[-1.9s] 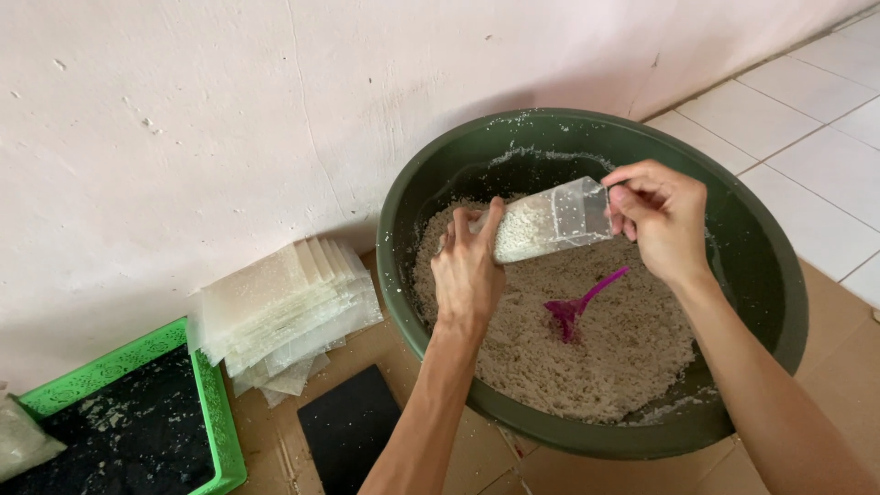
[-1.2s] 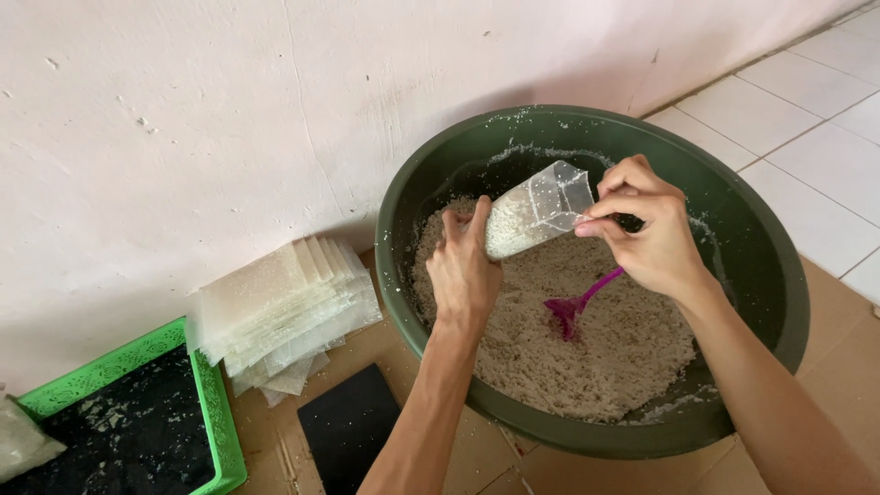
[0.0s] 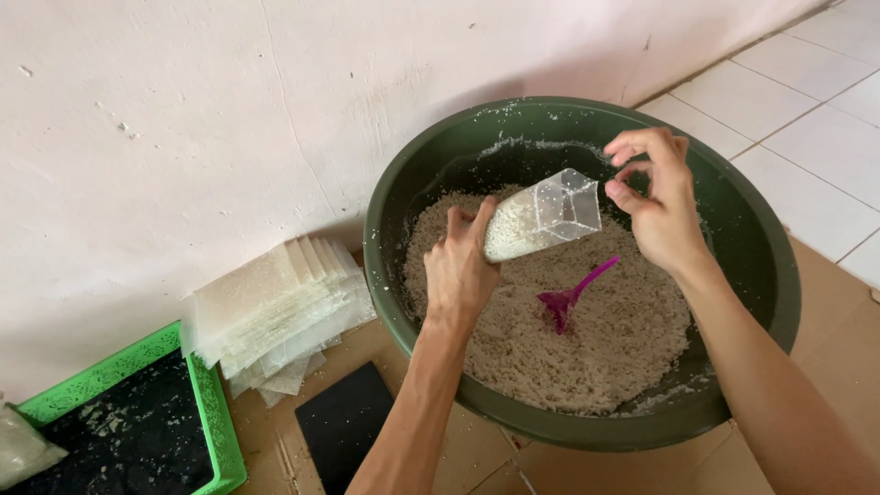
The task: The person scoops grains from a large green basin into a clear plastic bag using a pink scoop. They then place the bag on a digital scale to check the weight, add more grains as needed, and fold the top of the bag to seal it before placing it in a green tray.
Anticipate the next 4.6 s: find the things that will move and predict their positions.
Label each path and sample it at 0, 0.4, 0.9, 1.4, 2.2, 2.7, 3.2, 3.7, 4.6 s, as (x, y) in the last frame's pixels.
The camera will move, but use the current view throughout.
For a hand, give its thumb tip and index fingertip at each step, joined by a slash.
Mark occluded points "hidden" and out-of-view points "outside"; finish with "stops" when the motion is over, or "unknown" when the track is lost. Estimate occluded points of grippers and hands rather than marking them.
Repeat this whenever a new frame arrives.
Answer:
clear plastic bag of grains: (525, 223) (530, 227) (528, 229) (528, 226) (540, 217) (523, 216) (556, 185) (578, 201) (586, 194)
left hand: (486, 266)/(493, 205) (478, 260)/(500, 208) (466, 263)/(492, 211) (468, 264)/(492, 211) (545, 275)/(506, 203) (555, 273)/(504, 203) (526, 246)/(506, 204) (514, 255)/(535, 239) (512, 233)/(498, 247)
right hand: (604, 176)/(607, 155) (588, 208)/(580, 200) (636, 183)/(607, 191) (591, 193)/(588, 192) (550, 293)/(544, 195) (516, 272)/(518, 195) (543, 232)/(565, 156) (607, 212)/(570, 170) (616, 207)/(584, 165)

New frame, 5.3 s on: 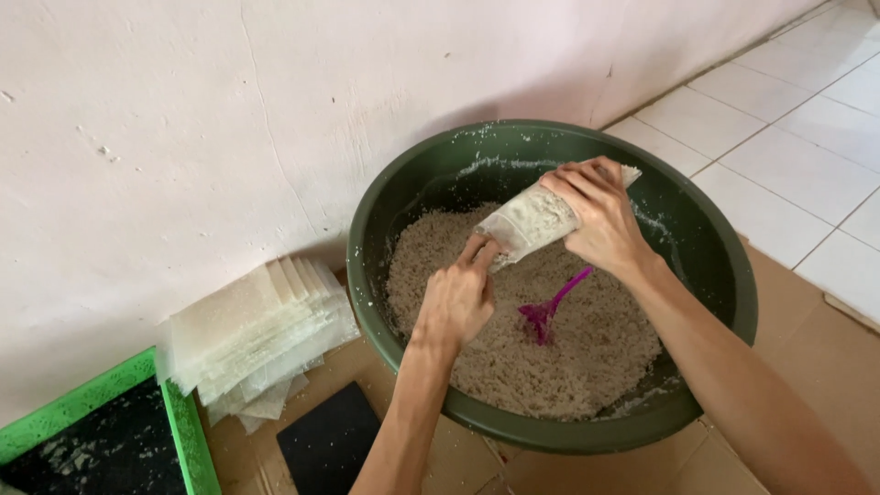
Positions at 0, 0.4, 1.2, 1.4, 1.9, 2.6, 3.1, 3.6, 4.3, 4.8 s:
clear plastic bag of grains: (549, 214) (548, 212) (551, 203) (551, 208) (546, 208) (579, 176) (534, 202) (490, 235) (504, 218) (507, 220)
left hand: (486, 280)/(505, 259) (482, 271)/(489, 263) (474, 280)/(510, 241) (475, 284)/(516, 251) (461, 268)/(472, 257) (469, 275)/(462, 245) (475, 250)/(477, 224) (483, 245)/(467, 202) (466, 252)/(464, 249) (465, 244)/(459, 208)
right hand: (569, 219)/(540, 185) (576, 215)/(544, 181) (580, 214)/(555, 175) (576, 215)/(551, 177) (576, 221)/(551, 180) (545, 204)/(580, 166) (503, 240)/(529, 190) (471, 275)/(480, 239) (489, 261)/(501, 221) (490, 262)/(499, 213)

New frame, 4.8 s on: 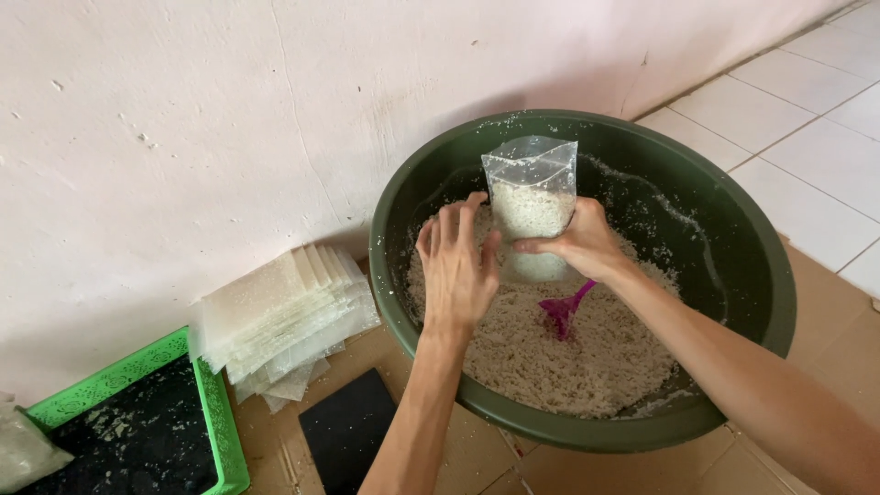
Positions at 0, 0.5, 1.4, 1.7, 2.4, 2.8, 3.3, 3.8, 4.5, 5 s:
clear plastic bag of grains: (532, 210) (515, 229) (511, 240) (510, 245) (560, 191) (599, 175) (555, 199) (543, 205) (483, 243) (313, 402)
left hand: (490, 234)/(485, 197) (484, 220)/(481, 174) (541, 255)/(506, 218) (534, 249)/(506, 209) (503, 276)/(480, 225) (525, 275)/(499, 300) (546, 287)/(519, 230) (537, 277)/(507, 231) (484, 341)/(438, 260) (344, 472)/(293, 414)
right hand: (514, 253)/(524, 204) (507, 278)/(508, 233) (515, 284)/(530, 262) (510, 286)/(527, 262) (547, 231)/(561, 183) (555, 196)/(602, 147) (526, 246)/(546, 175) (550, 279)/(551, 180) (474, 336)/(505, 206) (353, 458)/(339, 373)

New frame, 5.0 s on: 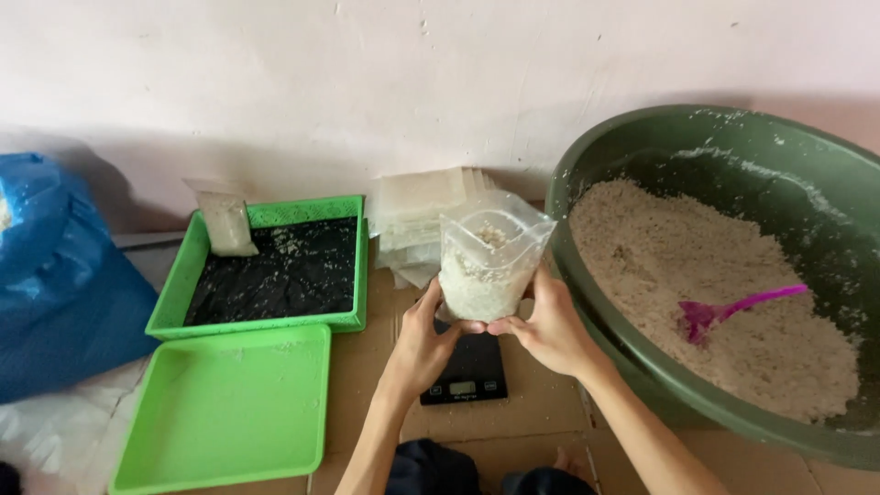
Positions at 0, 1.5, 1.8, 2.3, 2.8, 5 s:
clear plastic bag of grains: (488, 261) (455, 331) stops
left hand: (487, 325)/(461, 268) (445, 367)/(420, 332) (407, 369)/(388, 343) (415, 370)/(407, 351) (419, 371)/(413, 351) unknown
right hand: (488, 325)/(507, 256) (475, 374)/(485, 322) (512, 371)/(504, 343) (510, 376)/(502, 353) (506, 375)/(498, 353) (733, 309)/(743, 313)

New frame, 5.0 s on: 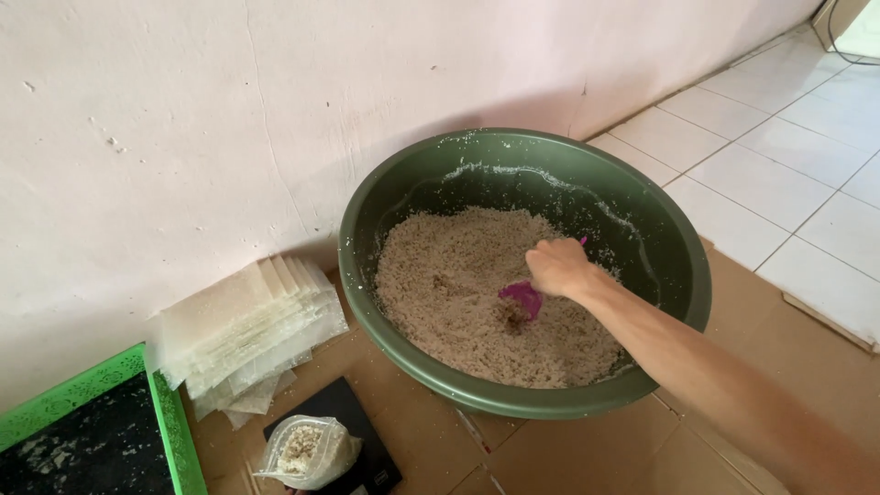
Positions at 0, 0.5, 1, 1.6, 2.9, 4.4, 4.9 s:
pink plastic scoop: (531, 290) (525, 273) (517, 278) (345, 339) (295, 431) (491, 271) (515, 261)
right hand: (540, 284)/(548, 283) (553, 264)/(554, 265) (556, 267)/(557, 256) (400, 309)/(415, 324) (361, 385)/(336, 377) (513, 277)/(521, 276) (545, 256)/(552, 270)

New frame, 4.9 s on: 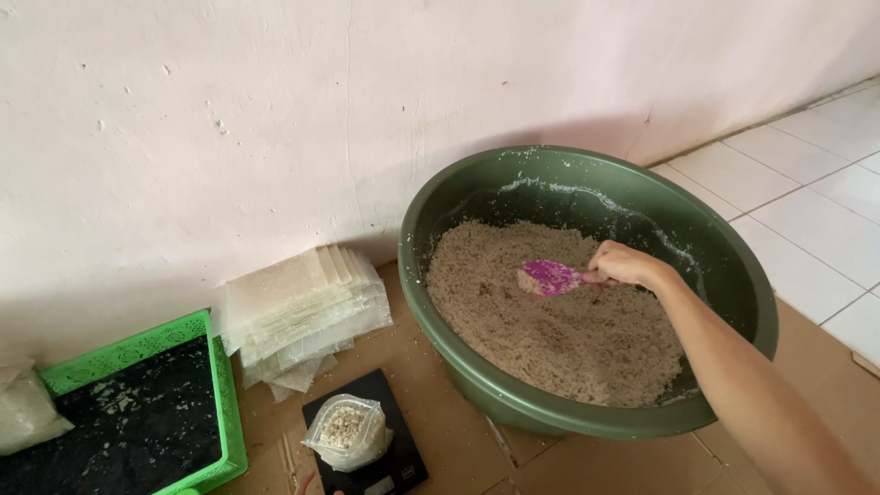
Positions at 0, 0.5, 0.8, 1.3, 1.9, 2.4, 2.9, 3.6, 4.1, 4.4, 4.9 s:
pink plastic scoop: (567, 278) (528, 270) (422, 319) (367, 371) (364, 385) (359, 396) (410, 322) (576, 347) stops
right hand: (596, 278)/(602, 293) (555, 266)/(570, 286) (452, 306)/(478, 322) (402, 352)/(414, 355) (413, 369)/(388, 361) (415, 380)/(394, 374) (464, 328)/(448, 316) (547, 292)/(536, 279) (639, 214)/(594, 195) (663, 223)/(611, 184) (571, 268)/(571, 275)

